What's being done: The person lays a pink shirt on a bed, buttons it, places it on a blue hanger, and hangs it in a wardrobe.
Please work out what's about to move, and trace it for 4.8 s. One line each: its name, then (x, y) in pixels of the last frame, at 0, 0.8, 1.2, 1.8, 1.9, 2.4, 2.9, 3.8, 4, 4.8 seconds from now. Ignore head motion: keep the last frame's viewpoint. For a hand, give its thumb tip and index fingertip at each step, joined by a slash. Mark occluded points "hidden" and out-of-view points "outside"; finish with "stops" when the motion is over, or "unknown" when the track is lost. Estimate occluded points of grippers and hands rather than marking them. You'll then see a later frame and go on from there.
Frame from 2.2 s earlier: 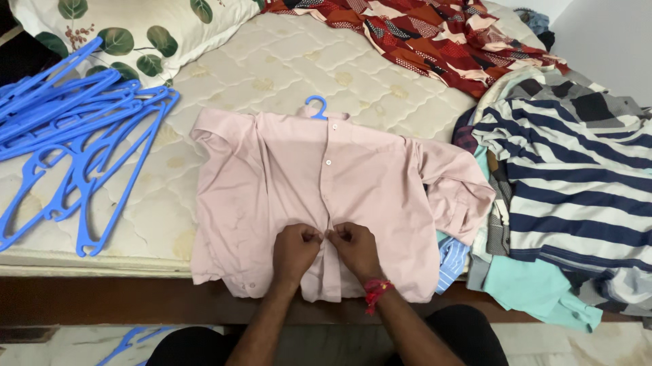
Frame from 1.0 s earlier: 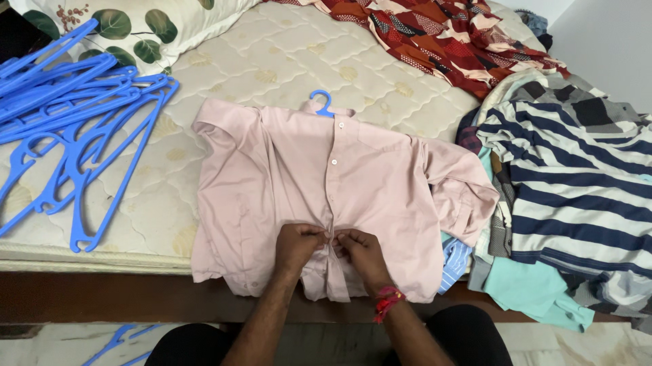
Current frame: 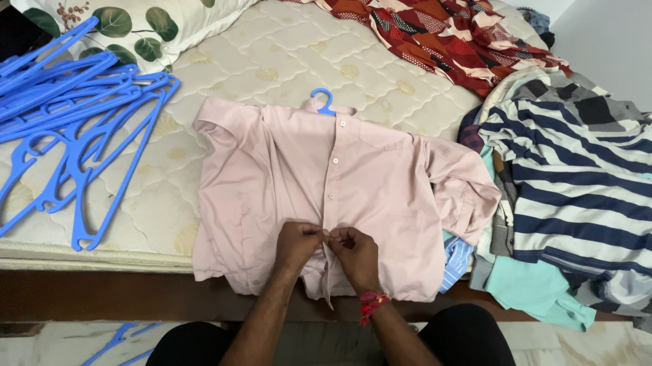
left hand: (324, 234)/(325, 234) (327, 231)/(321, 235) (323, 228)/(322, 229) (325, 230)/(324, 229) (325, 231)/(323, 230) (324, 231)/(324, 229) (322, 231)/(319, 230) (285, 145)/(283, 150) (291, 96)/(283, 106) (273, 108)/(269, 96)
right hand: (329, 237)/(332, 235) (333, 231)/(333, 237) (333, 230)/(328, 234) (333, 232)/(329, 233) (333, 232)/(330, 232) (330, 234)/(330, 230) (326, 247)/(325, 230) (369, 171)/(374, 157) (377, 133)/(381, 123) (366, 110)/(368, 102)

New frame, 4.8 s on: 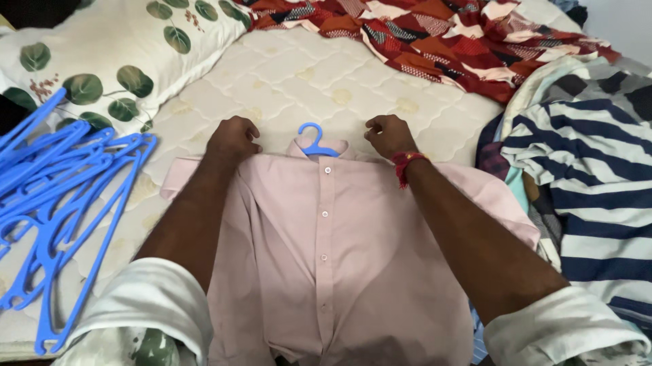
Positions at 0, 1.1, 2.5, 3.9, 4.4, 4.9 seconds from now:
pink button-up shirt: (325, 259) (321, 242) hidden hidden hidden hidden
blue plastic hanger: (316, 148) (314, 83) hidden hidden hidden hidden
left hand: (260, 150)/(255, 137) (261, 119)/(261, 99) outside outside unknown
right hand: (366, 137)/(369, 126) (362, 116)/(369, 107) outside outside unknown

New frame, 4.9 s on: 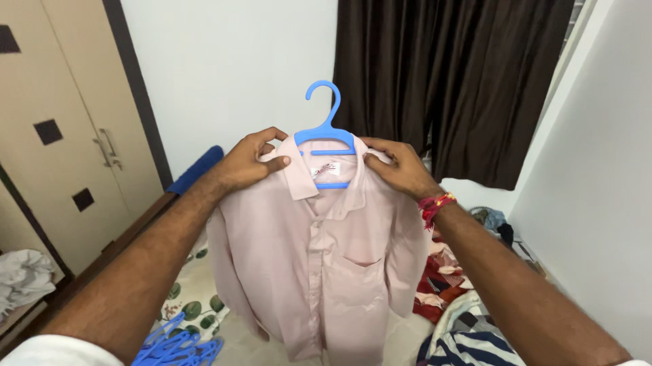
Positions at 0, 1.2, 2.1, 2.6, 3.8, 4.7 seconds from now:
pink button-up shirt: (319, 259) (123, 268) outside outside outside outside
blue plastic hanger: (326, 130) (97, 106) outside outside outside outside
left hand: (286, 160)/(287, 148) (43, 141)/(45, 137) outside outside unknown
right hand: (366, 156)/(358, 139) (160, 130)/(152, 116) outside outside outside outside

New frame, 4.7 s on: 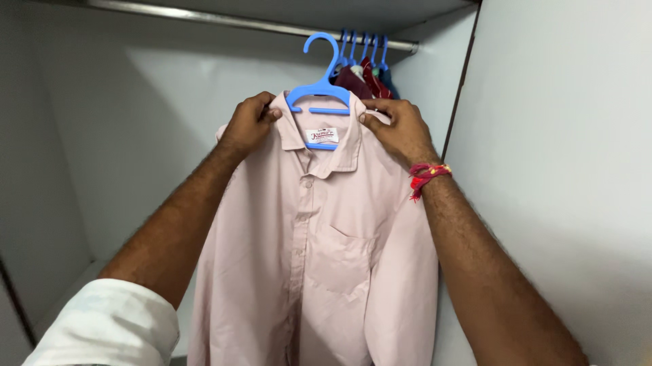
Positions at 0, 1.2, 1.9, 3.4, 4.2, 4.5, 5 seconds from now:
pink button-up shirt: (311, 244) (316, 177) (327, 159) (331, 154) (336, 145) stops
blue plastic hanger: (322, 87) (325, 63) (333, 45) (341, 43) (334, 35) (333, 41) (331, 47)
left hand: (280, 109)/(278, 105) (305, 79)/(302, 75) (314, 63)/(311, 60) (316, 64)/(317, 60) (314, 61)/(313, 57) (316, 67)/(314, 64) (312, 72)/(313, 67)
right hand: (360, 117)/(362, 103) (340, 83)/(345, 69) (345, 63)/(348, 51) (360, 62)/(365, 50) (351, 49)/(352, 36) (349, 52)/(350, 41) (349, 59)/(349, 49)

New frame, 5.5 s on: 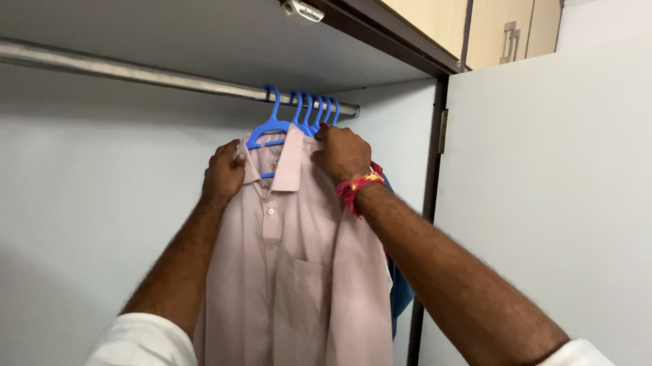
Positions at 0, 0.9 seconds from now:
pink button-up shirt: (290, 254) (265, 280)
blue plastic hanger: (271, 124) (240, 134)
left hand: (242, 157)/(236, 141) (231, 138)/(209, 116)
right hand: (317, 155)/(319, 139) (318, 194)/(333, 158)

